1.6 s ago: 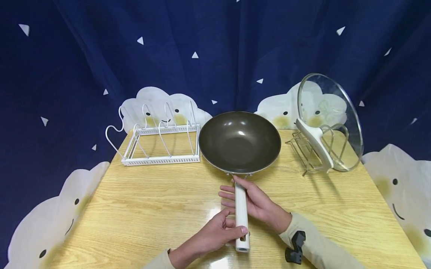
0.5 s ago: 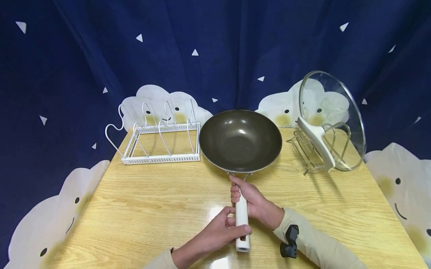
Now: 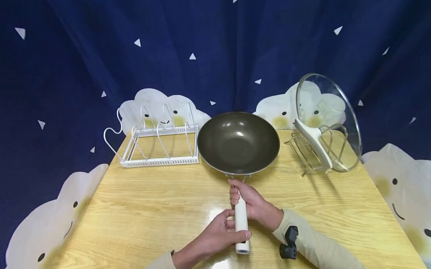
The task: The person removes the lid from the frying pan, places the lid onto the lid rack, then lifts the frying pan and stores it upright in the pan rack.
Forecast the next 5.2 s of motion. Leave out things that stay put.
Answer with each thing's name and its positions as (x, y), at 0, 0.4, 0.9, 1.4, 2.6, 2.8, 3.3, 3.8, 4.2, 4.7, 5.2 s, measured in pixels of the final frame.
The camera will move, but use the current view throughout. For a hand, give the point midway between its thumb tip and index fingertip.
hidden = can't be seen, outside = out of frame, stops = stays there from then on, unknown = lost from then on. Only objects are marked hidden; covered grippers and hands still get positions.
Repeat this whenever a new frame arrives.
white frying pan with dark interior: (238, 146) (238, 147) (239, 147) (239, 147) (239, 142) (239, 141) (239, 134) (235, 124) (233, 117) (223, 108) (215, 99)
left hand: (247, 223) (247, 223) (246, 223) (247, 226) (244, 232) (244, 233) (244, 232) (240, 227) (236, 221) (231, 214) (224, 209)
right hand: (233, 185) (234, 185) (234, 186) (234, 186) (232, 185) (231, 185) (230, 181) (226, 175) (223, 169) (216, 162) (210, 157)

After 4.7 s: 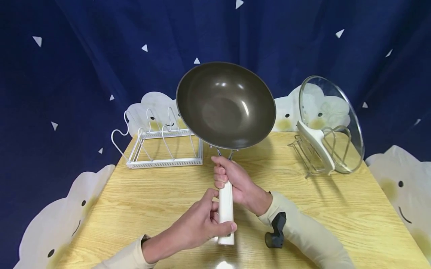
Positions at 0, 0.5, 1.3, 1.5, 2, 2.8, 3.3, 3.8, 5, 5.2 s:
white frying pan with dark interior: (226, 110) (217, 101) (205, 90) (201, 88) (192, 83) (180, 79) (170, 73) (165, 71) (159, 79) (158, 80)
left hand: (233, 213) (226, 208) (216, 200) (213, 198) (209, 194) (200, 192) (195, 187) (191, 187) (185, 189) (185, 190)
right hand: (219, 162) (212, 157) (203, 150) (200, 148) (197, 145) (186, 141) (179, 136) (175, 136) (168, 140) (168, 141)

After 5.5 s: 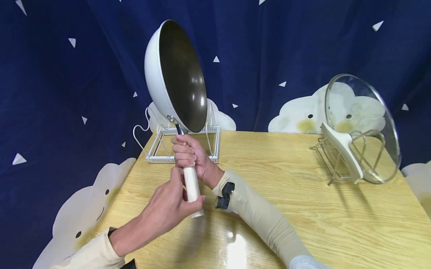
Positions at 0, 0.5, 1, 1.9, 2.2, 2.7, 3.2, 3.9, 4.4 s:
white frying pan with dark interior: (176, 81) (178, 85) (181, 88) (184, 94) (185, 96) (186, 97) (188, 99) (189, 101) (190, 103)
left hand: (197, 189) (198, 189) (200, 189) (202, 190) (203, 190) (204, 190) (205, 193) (207, 192) (207, 190)
right hand: (184, 140) (185, 142) (188, 142) (190, 146) (191, 146) (193, 148) (194, 150) stops

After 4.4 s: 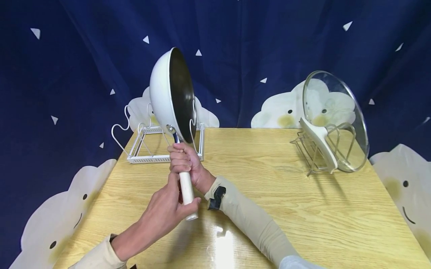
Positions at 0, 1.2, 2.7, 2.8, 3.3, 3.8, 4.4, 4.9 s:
white frying pan with dark interior: (172, 100) (175, 104) (177, 107) (177, 108) (178, 109) (179, 110) (179, 112) (180, 114)
left hand: (193, 189) (196, 190) (198, 190) (198, 190) (199, 192) (200, 193) (201, 195) (202, 196)
right hand: (181, 149) (184, 150) (186, 153) (186, 153) (186, 154) (187, 155) (188, 157) (188, 158)

